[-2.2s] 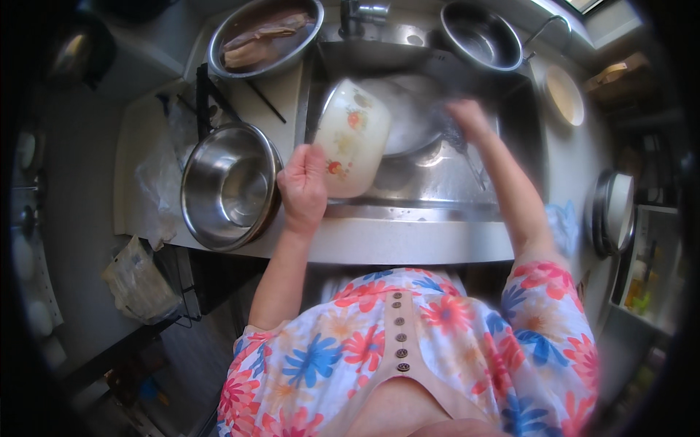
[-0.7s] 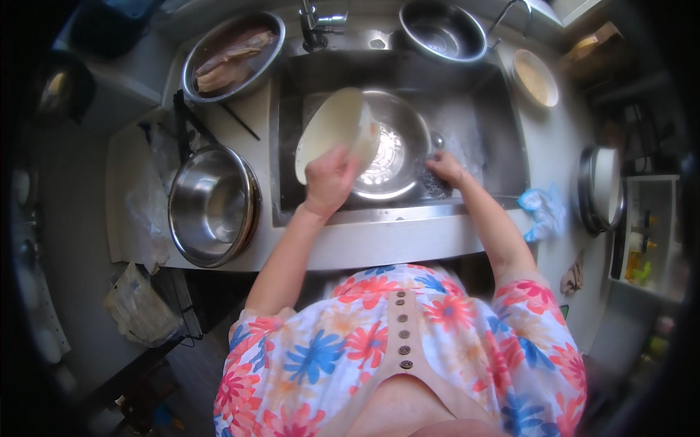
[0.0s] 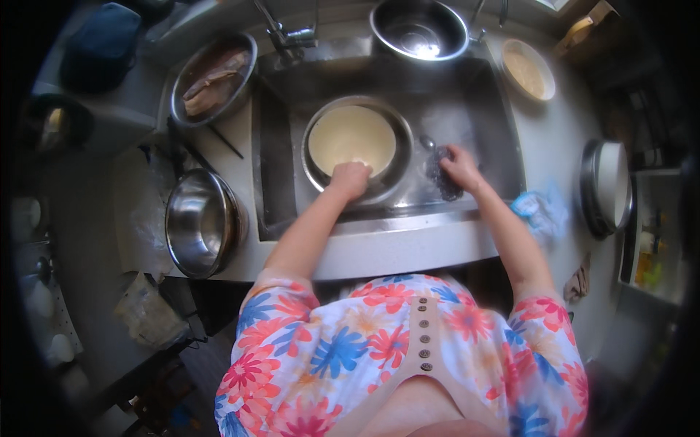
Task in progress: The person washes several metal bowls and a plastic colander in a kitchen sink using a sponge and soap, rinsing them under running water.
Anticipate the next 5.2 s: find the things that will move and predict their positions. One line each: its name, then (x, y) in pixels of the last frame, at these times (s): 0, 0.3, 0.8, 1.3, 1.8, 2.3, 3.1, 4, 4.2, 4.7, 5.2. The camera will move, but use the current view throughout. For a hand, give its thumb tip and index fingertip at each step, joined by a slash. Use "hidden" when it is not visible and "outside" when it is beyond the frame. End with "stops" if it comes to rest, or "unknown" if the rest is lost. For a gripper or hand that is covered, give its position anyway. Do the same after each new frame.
cream enamel bowl with flower pattern: (352, 140) (351, 144) (351, 144) (344, 151) (343, 149) (347, 145) (337, 144) (354, 121) (362, 128) (364, 141) (347, 149)
steel wool scourer: (444, 175) (427, 184) (417, 183) (418, 161) (414, 142) (345, 112) (359, 134) (421, 181) stops
blue and white dishcloth: (540, 214) (540, 214) (540, 214) (540, 214) (540, 214) (540, 214) (540, 214) (536, 211) (525, 194) (362, 101) (350, 108)
left hand: (361, 182)/(363, 178) (353, 129)/(350, 106) (338, 55)/(325, 26) (354, 186)/(343, 168) (380, 185)/(376, 184) (330, 112)/(344, 118) (310, 133)/(322, 129) (310, 111)/(326, 105) (320, 108)/(337, 106) (344, 105)/(353, 119) (344, 124)/(349, 136)
right hand: (441, 162)/(440, 152) (418, 169)/(414, 157) (408, 167)/(401, 155) (409, 146)/(407, 140) (426, 122)/(417, 114) (352, 108)/(351, 96) (368, 130)/(364, 119) (540, 213)/(550, 204) (537, 179)/(535, 174) (359, 107)/(359, 105) (349, 110)/(354, 121)

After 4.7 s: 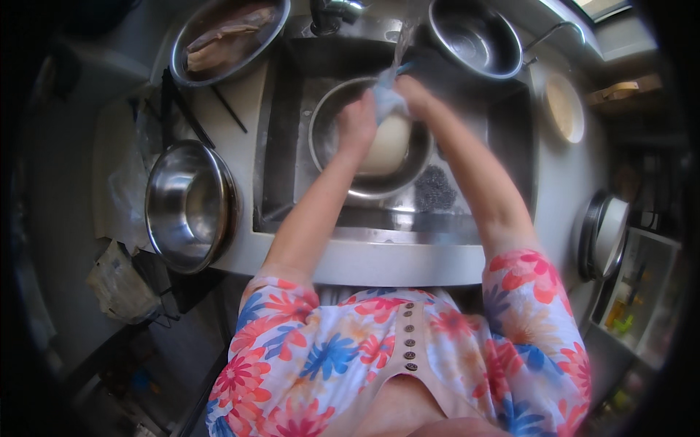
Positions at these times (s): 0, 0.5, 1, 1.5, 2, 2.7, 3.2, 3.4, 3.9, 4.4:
cream enamel bowl with flower pattern: (384, 140) (367, 149) (362, 90) (365, 112) (359, 117) (356, 121) (366, 126) (373, 123) (365, 114) (383, 117)
blue and white dishcloth: (388, 94) (371, 98) (393, 144) (431, 112) (347, 148) (361, 116) (384, 128) (343, 123) (401, 132) hidden
left hand: (364, 93)/(368, 109) (362, 114)/(364, 128) (349, 98)/(359, 97) (325, 132)/(337, 128) (336, 114)/(322, 118) (338, 131)/(341, 135) (344, 127)/(335, 120) (349, 128)/(339, 120) (338, 120)/(326, 84) (346, 120)/(369, 93)
right hand: (379, 97)/(378, 94) (367, 98)/(368, 110) (391, 128)/(378, 125) (419, 96)/(408, 90) (335, 139)/(327, 134) (365, 121)/(362, 118) (374, 142)/(373, 130) (349, 121)/(355, 113) (415, 143)/(412, 140) (460, 163)/(469, 131)

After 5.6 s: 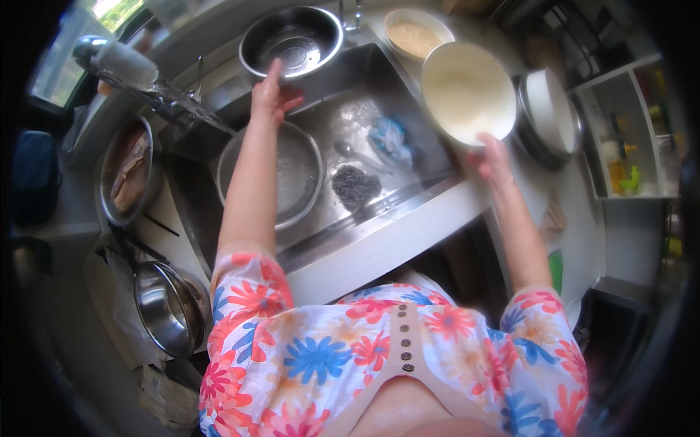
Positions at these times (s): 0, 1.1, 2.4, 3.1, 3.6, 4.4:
blue and white dishcloth: (390, 141) (390, 141) (279, 171) (277, 161) (272, 167) (284, 154)
dark steel bowl: (291, 44) (256, 166) (259, 168) (265, 159) (259, 176) (241, 172)
left hand: (280, 66)/(283, 75) (249, 188)/(253, 193) (241, 181)/(225, 173) (249, 170)/(235, 178) (248, 179)/(228, 178) (216, 173)/(232, 169)
right hand: (478, 134)/(472, 132) (303, 193)/(292, 184) (291, 212)/(270, 201) (290, 195)/(270, 179) (300, 170)/(282, 181) (286, 146)/(277, 144)

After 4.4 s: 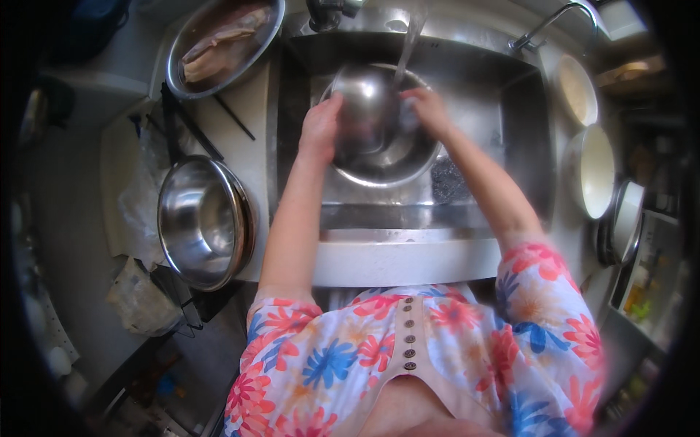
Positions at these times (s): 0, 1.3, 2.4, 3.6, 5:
blue and white dishcloth: (408, 114) hidden (382, 149) (382, 149) (386, 130)
dark steel bowl: (365, 109) (386, 110) (609, 131) (595, 171) (595, 171)
shiny steel bowl: (202, 222) (202, 222) (202, 222) (173, 214) (377, 121)
left hand: (335, 94)/(353, 100) (428, 127)/(417, 128) (284, 217)/(276, 193) (133, 249)/(137, 246) (344, 133)/(328, 106)
right hand: (411, 106)/(402, 98) (425, 109)/(418, 119) (612, 189)/(621, 178) (516, 143)/(509, 132) (401, 164)/(376, 151)

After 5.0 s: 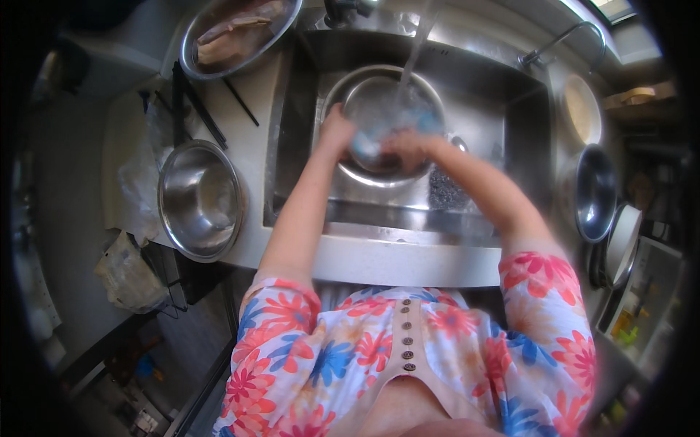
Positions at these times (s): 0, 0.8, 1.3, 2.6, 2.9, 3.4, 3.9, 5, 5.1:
blue and white dishcloth: (392, 131) (383, 137) hidden hidden (391, 170) (391, 170) (391, 170) (391, 170) (387, 161)
shiny steel bowl: (383, 122) (382, 118) (387, 126) (385, 109) (452, 121) (453, 151) (621, 181) (597, 199) (597, 199)
shiny steel bowl: (201, 200) (201, 200) (201, 200) (201, 200) (201, 200) (201, 200) (201, 200) (374, 98) (392, 91)
left hand: (350, 130)/(337, 102) (358, 116)/(346, 105) (375, 119)/(374, 124) (330, 85)/(348, 89) (450, 147)/(446, 142) (455, 193)/(466, 168) (223, 171)/(209, 149) (344, 105)/(339, 73) (365, 102)/(363, 70)
right hand: (403, 166)/(379, 151) (410, 177)/(408, 163) (417, 93)/(412, 98) (417, 134)/(421, 144) (437, 129)/(478, 109) (474, 160)/(471, 130) (622, 216)/(621, 208) (477, 168)/(473, 149) (403, 170)/(398, 151)

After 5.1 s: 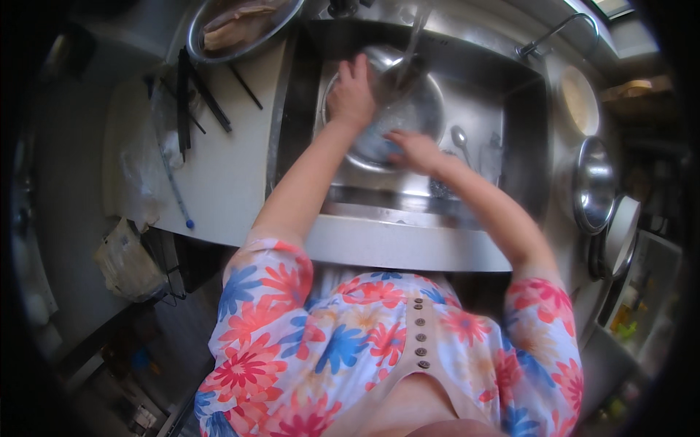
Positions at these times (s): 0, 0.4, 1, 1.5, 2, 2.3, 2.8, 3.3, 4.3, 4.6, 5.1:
blue and white dishcloth: (381, 144) (386, 115) (375, 129) (364, 99) (344, 85) (383, 87) (423, 82) (387, 95) (399, 151) stops
shiny steel bowl: (385, 79) (387, 110) (386, 111) (389, 110) (390, 108) (386, 114) (386, 124) (376, 115) (357, 99) (366, 92) (431, 118)
left hand: (359, 90)/(357, 59) (356, 105)/(346, 80) (356, 112)/(338, 82) (367, 137)/(368, 134) (363, 127)/(363, 106) (358, 127)/(355, 99) (362, 167)/(357, 158) (365, 78)/(372, 98) (322, 86)/(336, 92) (317, 94)/(336, 92) (372, 78)/(393, 82)
right hand: (397, 156)/(392, 138) (387, 130)/(381, 114) (367, 143)/(360, 128) (374, 92)/(373, 94) (348, 101)/(346, 86) (398, 79)/(401, 75) (444, 71)/(437, 75) (380, 114)/(382, 98) outside (484, 108)/(477, 103) (545, 228)/(539, 221)

